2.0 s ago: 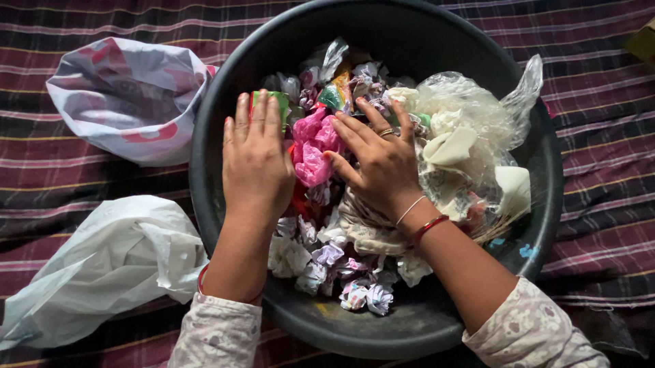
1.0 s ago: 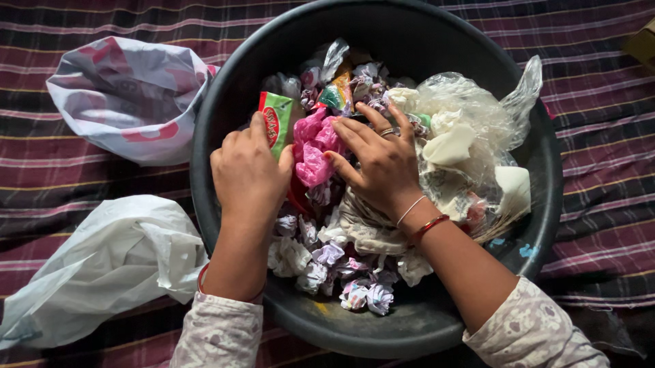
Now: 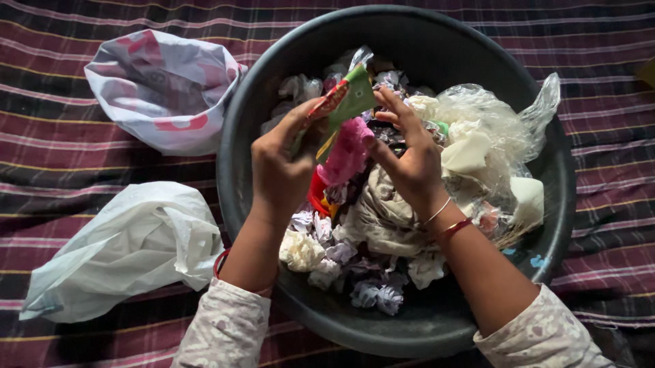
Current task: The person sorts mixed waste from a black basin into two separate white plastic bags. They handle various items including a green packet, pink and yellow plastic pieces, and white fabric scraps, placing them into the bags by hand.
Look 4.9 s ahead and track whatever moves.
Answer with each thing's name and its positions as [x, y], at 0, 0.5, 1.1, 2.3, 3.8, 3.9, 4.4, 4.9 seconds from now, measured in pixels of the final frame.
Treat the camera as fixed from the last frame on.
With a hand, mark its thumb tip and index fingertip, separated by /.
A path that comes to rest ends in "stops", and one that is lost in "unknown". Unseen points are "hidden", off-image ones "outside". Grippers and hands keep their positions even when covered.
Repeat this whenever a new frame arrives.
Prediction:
green and red packet: [344, 105] [352, 164] [368, 173] [356, 158] [356, 150] [358, 147] [349, 140] [109, 235]
left hand: [313, 139]/[320, 100] [333, 156]/[343, 132] [334, 153]/[354, 143] [320, 152]/[338, 137] [334, 151]/[341, 137] [338, 155]/[350, 139] [331, 147]/[336, 124] [65, 256]/[76, 235]
right hand: [364, 140]/[385, 85] [390, 139]/[375, 110] [399, 152]/[378, 147] [383, 148]/[372, 126] [388, 151]/[374, 132] [390, 152]/[380, 139] [380, 154]/[370, 124] [371, 150]/[366, 131]

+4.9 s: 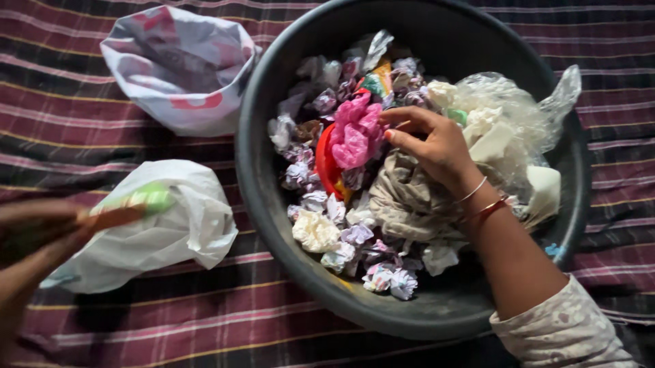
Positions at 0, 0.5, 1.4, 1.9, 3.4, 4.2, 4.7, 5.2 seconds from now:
green and red packet: [128, 210] [165, 197] [172, 198] [189, 219] stops
plain white plastic bag: [154, 225] [150, 207] [174, 212] [180, 223] stops
translucent white plastic scrap: [281, 131] [281, 131] [281, 131] [287, 108] [387, 114] [372, 134] [381, 137] [376, 133]
left hand: [86, 227]/[96, 208] [148, 211]/[137, 211] [177, 219]/[159, 227] [280, 134]/[284, 131] [385, 123]/[381, 81] [364, 137]/[372, 124] [394, 146]/[390, 108] [371, 143]/[371, 117]
right hand: [389, 137]/[385, 118] [386, 133]/[381, 119] [383, 133]/[380, 119] [379, 136]/[378, 123] [392, 142]/[383, 127] [386, 149]/[377, 113] [396, 143]/[388, 134] [397, 134]/[384, 132]

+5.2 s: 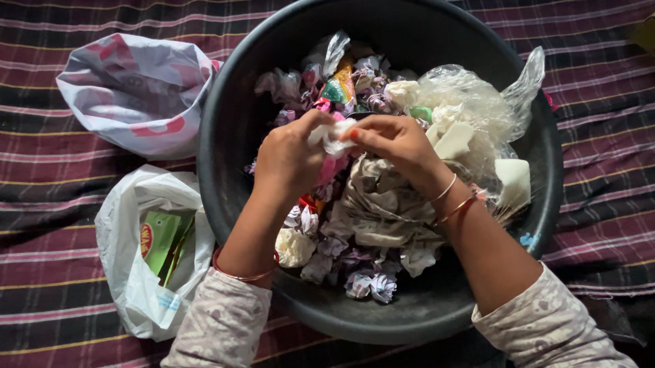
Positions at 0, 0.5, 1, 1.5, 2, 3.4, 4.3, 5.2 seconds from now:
translucent white plastic scrap: [337, 137] [347, 124] [342, 140] [362, 145] [331, 158] [115, 250] stops
crumpled cream-white wad: [294, 247] [294, 247] [294, 247] [294, 247] [294, 247] hidden [310, 159] [350, 138]
left hand: [335, 147]/[331, 121] [346, 146]/[346, 111] [346, 148]/[325, 125] [357, 150]/[344, 116] [340, 154]/[325, 117] [298, 253]/[290, 236] [308, 164]/[301, 154] [295, 147]/[295, 144]
right hand: [358, 136]/[346, 134] [361, 129]/[353, 98] [338, 166]/[335, 117] [358, 152]/[355, 131] [349, 146]/[356, 133] [342, 142]/[349, 143] [313, 192]/[323, 118] [338, 151]/[331, 125]

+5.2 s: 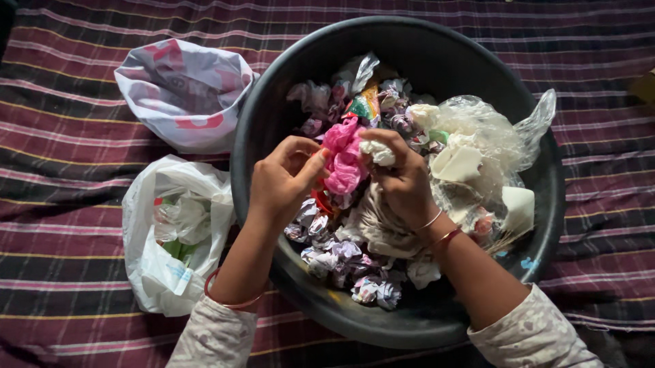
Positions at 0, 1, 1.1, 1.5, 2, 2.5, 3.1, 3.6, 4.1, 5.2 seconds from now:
crumpled cream-white wad: [378, 152] [365, 172] [357, 180] [314, 146] [231, 102] [192, 103] stops
small crumpled printed paper ball: [341, 201] [341, 201] [341, 201] [341, 201] [333, 202] [336, 180] [333, 176] [330, 191] [339, 176] [321, 178]
left hand: [327, 154]/[326, 152] [366, 211]/[365, 154] [363, 208]/[366, 149] [314, 162]/[312, 121] [233, 120]/[210, 74] [301, 143]/[304, 132] [328, 193]/[337, 158] [337, 196]/[325, 178] [336, 188]/[345, 159] [320, 178]/[324, 166]
right hand: [365, 164]/[362, 138] [387, 154]/[351, 167] [378, 161]/[344, 162] [341, 190]/[337, 177] [339, 214]/[335, 191] [348, 187]/[340, 177] [345, 178]/[337, 154] [334, 205]/[319, 183] [350, 177]/[332, 175] [358, 166]/[353, 145]

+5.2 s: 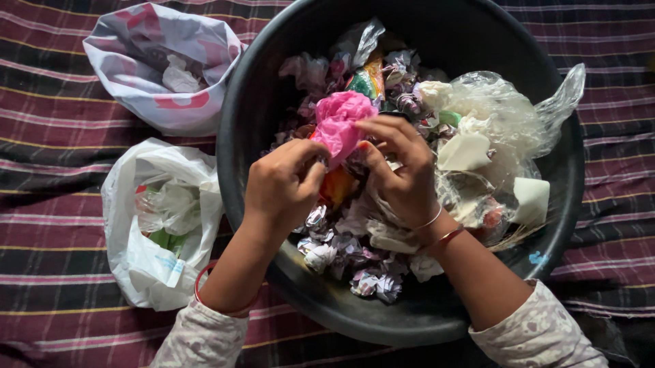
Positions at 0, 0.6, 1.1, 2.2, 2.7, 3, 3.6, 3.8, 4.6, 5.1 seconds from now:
small crumpled printed paper ball: [321, 162] [267, 101] hidden hidden hidden hidden hidden hidden hidden hidden
crumpled pink plastic bag: [343, 123] [343, 123] [330, 142] [346, 140] [350, 151] [352, 158] [346, 161] [344, 156] [341, 161] [341, 171]
left hand: [321, 160]/[325, 147] [254, 112]/[256, 97] [220, 78]/[219, 52] [323, 163]/[325, 123] [325, 171]/[331, 127] [345, 184]/[338, 117] [327, 160]/[332, 126] [317, 159]/[325, 128] [328, 145]/[322, 147] [322, 152]/[317, 142]
right hand: [362, 147]/[357, 123] [349, 177]/[335, 118] [349, 174]/[331, 129] [381, 138]/[360, 121] [364, 145]/[321, 149] [355, 153]/[337, 123] [357, 159]/[344, 144] [357, 148]/[343, 136] [374, 133]/[347, 135] [370, 138]/[343, 143]

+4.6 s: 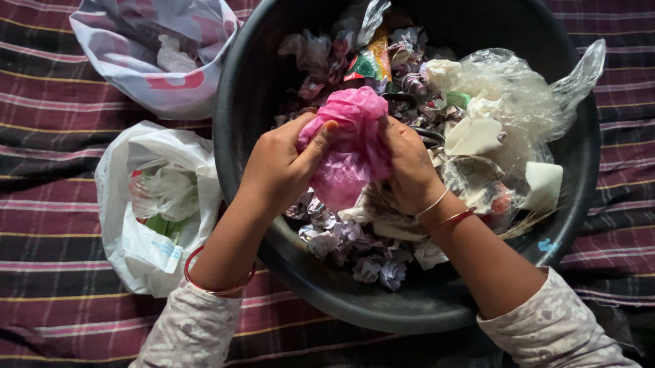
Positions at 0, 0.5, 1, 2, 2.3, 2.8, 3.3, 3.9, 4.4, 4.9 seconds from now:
crumpled pink plastic bag: [346, 145] [346, 156] [345, 130] [352, 154] [349, 164] [338, 142] [358, 149] [389, 149] [381, 141] [361, 142]
left hand: [332, 128]/[326, 131] [326, 136]/[321, 125] [328, 149]/[324, 119] [336, 176]/[350, 145] [348, 174]/[353, 125] [318, 154]/[315, 129] [354, 182]/[351, 147] [370, 172]/[387, 112] [361, 173]/[396, 119] [353, 156]/[372, 118]
right hand: [381, 116]/[353, 118] [377, 121]/[349, 126] [379, 126]/[351, 108] [370, 126]/[346, 120] [358, 139]/[336, 131] [374, 119]/[337, 108] [366, 169]/[349, 127] [387, 116]/[389, 125] [379, 131]/[375, 104] [373, 136]/[365, 93]

